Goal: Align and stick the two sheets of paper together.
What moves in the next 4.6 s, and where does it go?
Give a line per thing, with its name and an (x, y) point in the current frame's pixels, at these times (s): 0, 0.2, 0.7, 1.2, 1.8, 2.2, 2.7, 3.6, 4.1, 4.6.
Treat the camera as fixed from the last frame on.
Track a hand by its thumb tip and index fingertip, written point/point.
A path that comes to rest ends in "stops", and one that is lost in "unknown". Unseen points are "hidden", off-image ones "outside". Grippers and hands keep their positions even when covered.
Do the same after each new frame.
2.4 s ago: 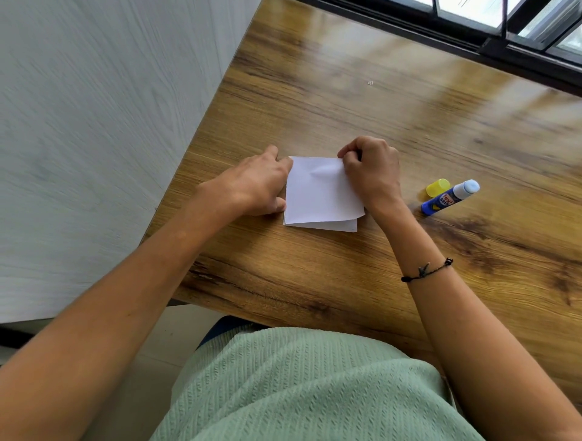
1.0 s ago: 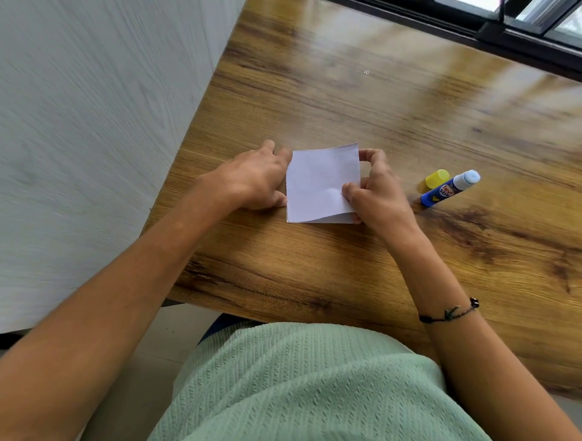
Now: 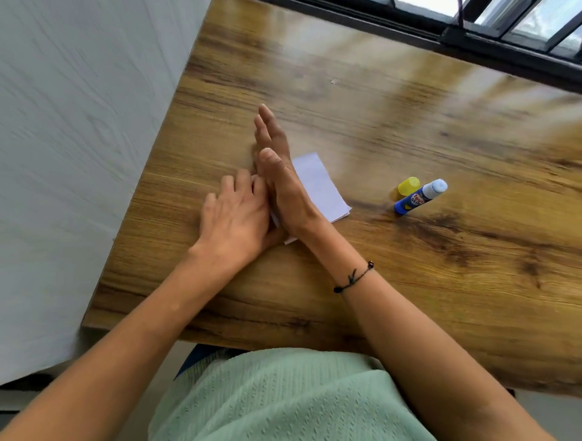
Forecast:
white square paper sheets: (309, 193) (294, 197) (302, 198) (303, 208) (303, 208) (294, 198) (316, 230) (302, 193) (318, 212) (311, 192)
left hand: (292, 228)/(261, 182) (295, 228)/(261, 186) (290, 193)/(261, 158) (328, 169)/(305, 140) (324, 165)/(315, 165) (297, 145)/(286, 155) (332, 191)/(319, 193) (280, 141)/(281, 159) (336, 155)/(327, 161) (316, 132)/(313, 141)
right hand: (252, 156)/(255, 121) (275, 149)/(282, 117) (340, 169)/(341, 139) (338, 205)/(345, 181) (316, 170)/(319, 179) (336, 175)/(335, 187) (331, 176)/(335, 187) (338, 161)/(341, 177) (334, 154)/(336, 168) (335, 167)/(335, 179)

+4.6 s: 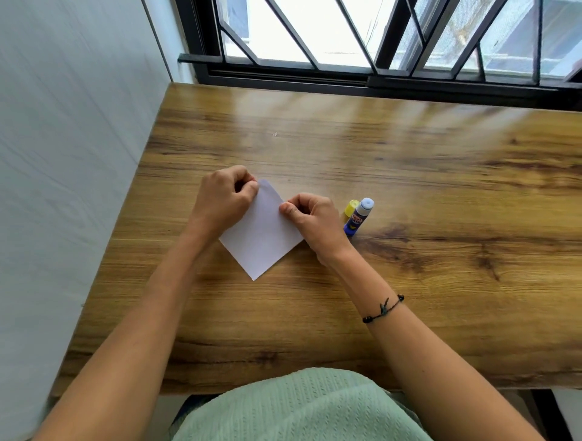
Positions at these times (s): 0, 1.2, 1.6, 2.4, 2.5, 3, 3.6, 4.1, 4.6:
white square paper sheets: (261, 229) (246, 228) (232, 208) (266, 242) (266, 242) (245, 226) (267, 249) (274, 249) (286, 246)
left hand: (253, 177)/(254, 185) (252, 178)/(253, 189) (205, 171)/(208, 180) (266, 191)/(270, 179) (266, 193)/(268, 192) (222, 181)/(221, 185) (242, 232)/(241, 207) (257, 249)/(258, 216) (312, 239)/(309, 201)
right hand: (279, 204)/(280, 214) (271, 205)/(278, 216) (279, 208)/(282, 222) (264, 202)/(277, 216) (263, 204)/(272, 215) (283, 194)/(289, 211) (276, 235)/(269, 211) (265, 256)/(283, 209) (351, 254)/(356, 240)

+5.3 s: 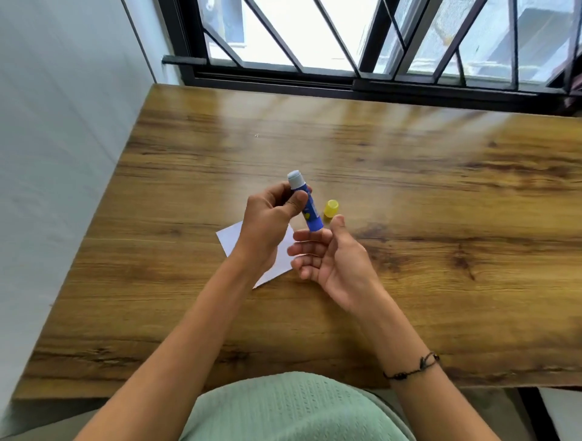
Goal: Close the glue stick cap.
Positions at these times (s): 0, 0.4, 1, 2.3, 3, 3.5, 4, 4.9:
blue glue stick: (306, 201) (304, 201) (335, 187) (304, 185) stops
left hand: (303, 194)/(308, 188) (294, 190)/(299, 186) (314, 176)/(317, 164) (298, 175)/(305, 163) (300, 177)/(308, 168) (295, 178)/(303, 162) (295, 178)/(306, 167) (296, 179)/(304, 168)
right hand: (337, 213)/(296, 237) (311, 214)/(294, 227) (327, 208)/(313, 216) (311, 200)/(291, 204) (313, 199)/(291, 208) (308, 201)/(290, 206) (300, 206)/(291, 203) (306, 202)/(286, 206)

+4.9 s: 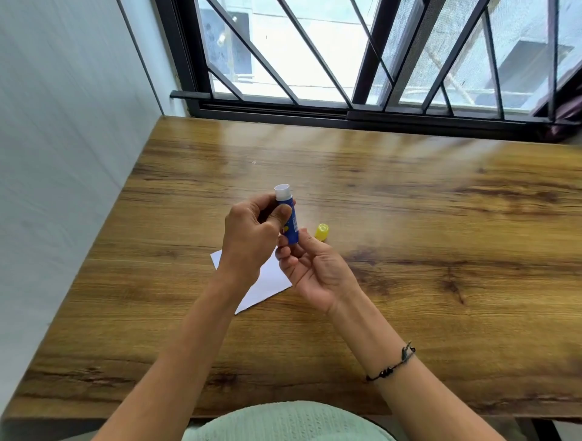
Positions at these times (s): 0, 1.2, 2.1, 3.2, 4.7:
right hand: (295, 226)/(276, 231) (292, 233)/(278, 233) (292, 236)/(282, 233) (297, 228)/(275, 236) (291, 235)/(288, 229)

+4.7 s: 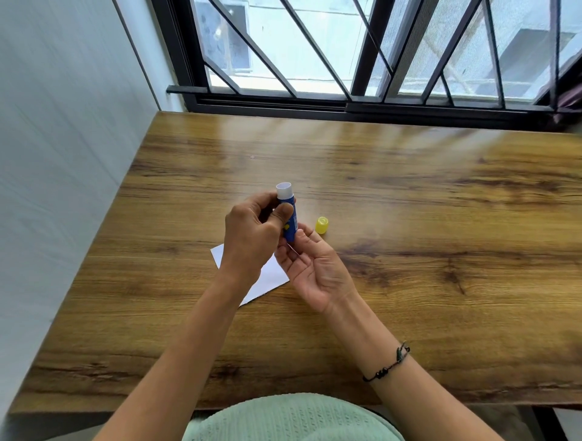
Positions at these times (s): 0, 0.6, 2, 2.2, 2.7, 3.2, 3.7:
blue glue stick: (288, 212) (289, 212) (276, 215) (274, 217) (280, 218) (284, 223) (309, 214)
yellow glue stick cap: (322, 225) (322, 225) (319, 227) (318, 216) (300, 209) (300, 217) (318, 199)
left hand: (287, 203)/(295, 193) (288, 204)/(293, 196) (289, 217)/(288, 200) (287, 219)/(284, 202) (290, 217)/(299, 214) (293, 222)/(302, 221) (316, 217)/(314, 204)
right hand: (291, 229)/(288, 223) (296, 224)/(279, 229) (325, 226)/(311, 215) (320, 218)/(308, 209) (301, 216)/(294, 198) (296, 206)/(309, 219) (306, 200)/(320, 203)

